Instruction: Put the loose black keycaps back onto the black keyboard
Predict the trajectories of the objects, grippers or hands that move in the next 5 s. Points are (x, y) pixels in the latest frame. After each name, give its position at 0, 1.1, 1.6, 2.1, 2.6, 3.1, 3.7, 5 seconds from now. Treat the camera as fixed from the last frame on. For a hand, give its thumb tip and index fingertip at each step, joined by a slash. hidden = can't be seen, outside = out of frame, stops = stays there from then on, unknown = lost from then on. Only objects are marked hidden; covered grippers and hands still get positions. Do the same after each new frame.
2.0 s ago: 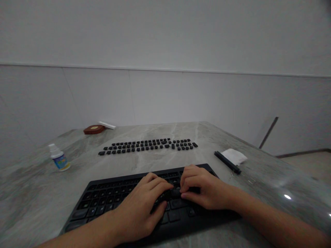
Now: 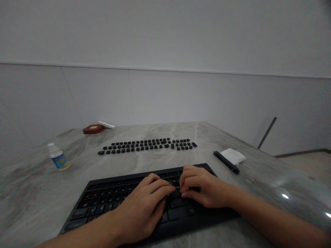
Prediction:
wide black keycap: (176, 194) (176, 193) (177, 194) (163, 191) stops
left hand: (162, 201)/(180, 192) (164, 203)/(179, 197) (162, 206)/(181, 200) (169, 241)/(177, 196) (156, 227)/(167, 194) (137, 184)/(135, 188) (141, 193)/(140, 198) (142, 194)/(143, 202)
right hand: (183, 194)/(185, 199) (183, 195)/(184, 197) (183, 200)/(187, 207) (198, 157)/(203, 162) (193, 160)/(194, 166) (192, 159)/(195, 163) (186, 153)/(186, 151) (173, 150)/(169, 145)

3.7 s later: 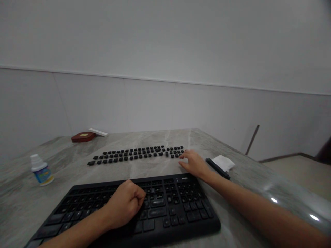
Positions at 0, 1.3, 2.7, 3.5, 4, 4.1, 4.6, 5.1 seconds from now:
black keycap: (167, 154) (167, 155) (174, 182) (170, 197) (170, 195) (171, 194) (169, 197) (170, 198)
left hand: (135, 206)/(133, 212) (135, 207)/(136, 217) (140, 201)/(142, 211) (153, 216)/(169, 205) stops
right hand: (180, 161)/(180, 159) (167, 158)/(164, 153) (176, 192)/(169, 181) (171, 207)/(168, 199) (171, 199)/(170, 195) (172, 197)/(170, 194) (171, 203)/(169, 200) (174, 194)/(172, 197)

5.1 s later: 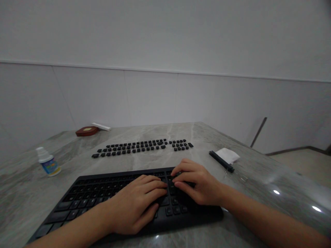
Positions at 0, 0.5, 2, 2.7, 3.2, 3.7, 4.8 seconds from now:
black keycap: (175, 149) (175, 149) (175, 149) (175, 154) (178, 155) (180, 157) (172, 181)
left hand: (156, 206)/(172, 196) (155, 205)/(170, 194) (154, 204)/(169, 196) (154, 205)/(168, 197) (154, 202)/(169, 197) (153, 203)/(169, 197) (150, 201)/(170, 186)
right hand: (177, 185)/(174, 188) (183, 178)/(178, 181) unknown

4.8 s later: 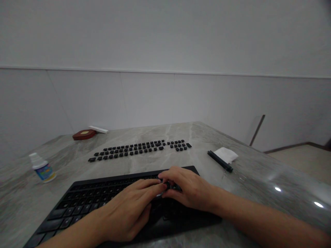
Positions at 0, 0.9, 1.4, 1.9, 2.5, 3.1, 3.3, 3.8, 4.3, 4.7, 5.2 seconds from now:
black keycap: (167, 185) (176, 194) (176, 193) (177, 194) hidden hidden hidden hidden (177, 193) stops
left hand: (146, 205)/(166, 189) (147, 206)/(168, 192) (146, 206)/(168, 196) (146, 207)/(168, 199) (146, 208)/(166, 198) (170, 179)/(170, 185) (169, 180)/(168, 188) (163, 177)/(160, 188) (166, 176)/(164, 182) (161, 172)/(164, 176) (159, 169)/(162, 172)
right hand: (165, 196)/(159, 180) (178, 198)/(178, 199) (179, 197)/(177, 200) (182, 199)/(180, 201) (184, 213)/(184, 211) (175, 206)/(178, 207) (168, 201)/(174, 208) (133, 202)/(136, 201) (165, 149)/(170, 156) (174, 144)/(172, 144) (170, 149)/(167, 148)

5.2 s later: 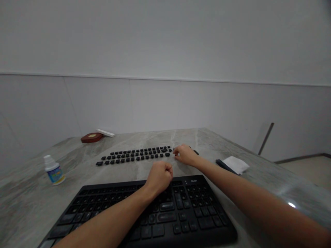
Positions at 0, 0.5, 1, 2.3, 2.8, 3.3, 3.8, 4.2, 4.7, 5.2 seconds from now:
black keycap: (176, 154) (188, 174) (190, 177) (189, 177) (187, 178) (186, 190) (185, 195) stops
left hand: (167, 176)/(170, 180) (184, 177)/(187, 180) (186, 177)/(185, 182) (186, 176)/(184, 180) (184, 176)/(183, 181) (176, 171)/(179, 170) (175, 174)/(179, 175) (179, 183)/(184, 185) (182, 194)/(187, 189) (182, 193)/(187, 189)
right hand: (177, 156)/(174, 155) (191, 180)/(187, 166) (191, 182)/(186, 167) (189, 178)/(185, 176) (188, 181)/(184, 174) (188, 192)/(187, 194) (188, 198)/(186, 201) stops

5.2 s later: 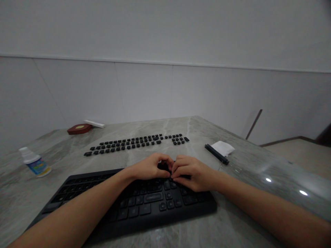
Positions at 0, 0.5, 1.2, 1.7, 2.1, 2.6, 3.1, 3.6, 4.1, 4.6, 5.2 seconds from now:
black keycap: (175, 143) (175, 143) (175, 143) (175, 143) (175, 143) (175, 143) (175, 145) (174, 148) (174, 153) (179, 162) (182, 173)
left hand: (170, 176)/(175, 172) (171, 176)/(175, 176) (171, 176)/(175, 176) (172, 171)/(178, 173) (175, 177)/(178, 175) (175, 176)/(179, 176) (175, 176)/(179, 176) (174, 174)/(178, 175) (174, 162)/(173, 148) (177, 171)/(180, 157) (179, 176)/(180, 170)
right hand: (175, 179)/(172, 182) (175, 183)/(176, 188) (173, 177)/(181, 188) (180, 151)/(187, 166) (184, 147)/(182, 147) (179, 147)/(175, 139) (178, 147)/(174, 142) (177, 148)/(174, 147) (177, 154)/(175, 154) (183, 168)/(177, 162) (183, 176)/(180, 172)

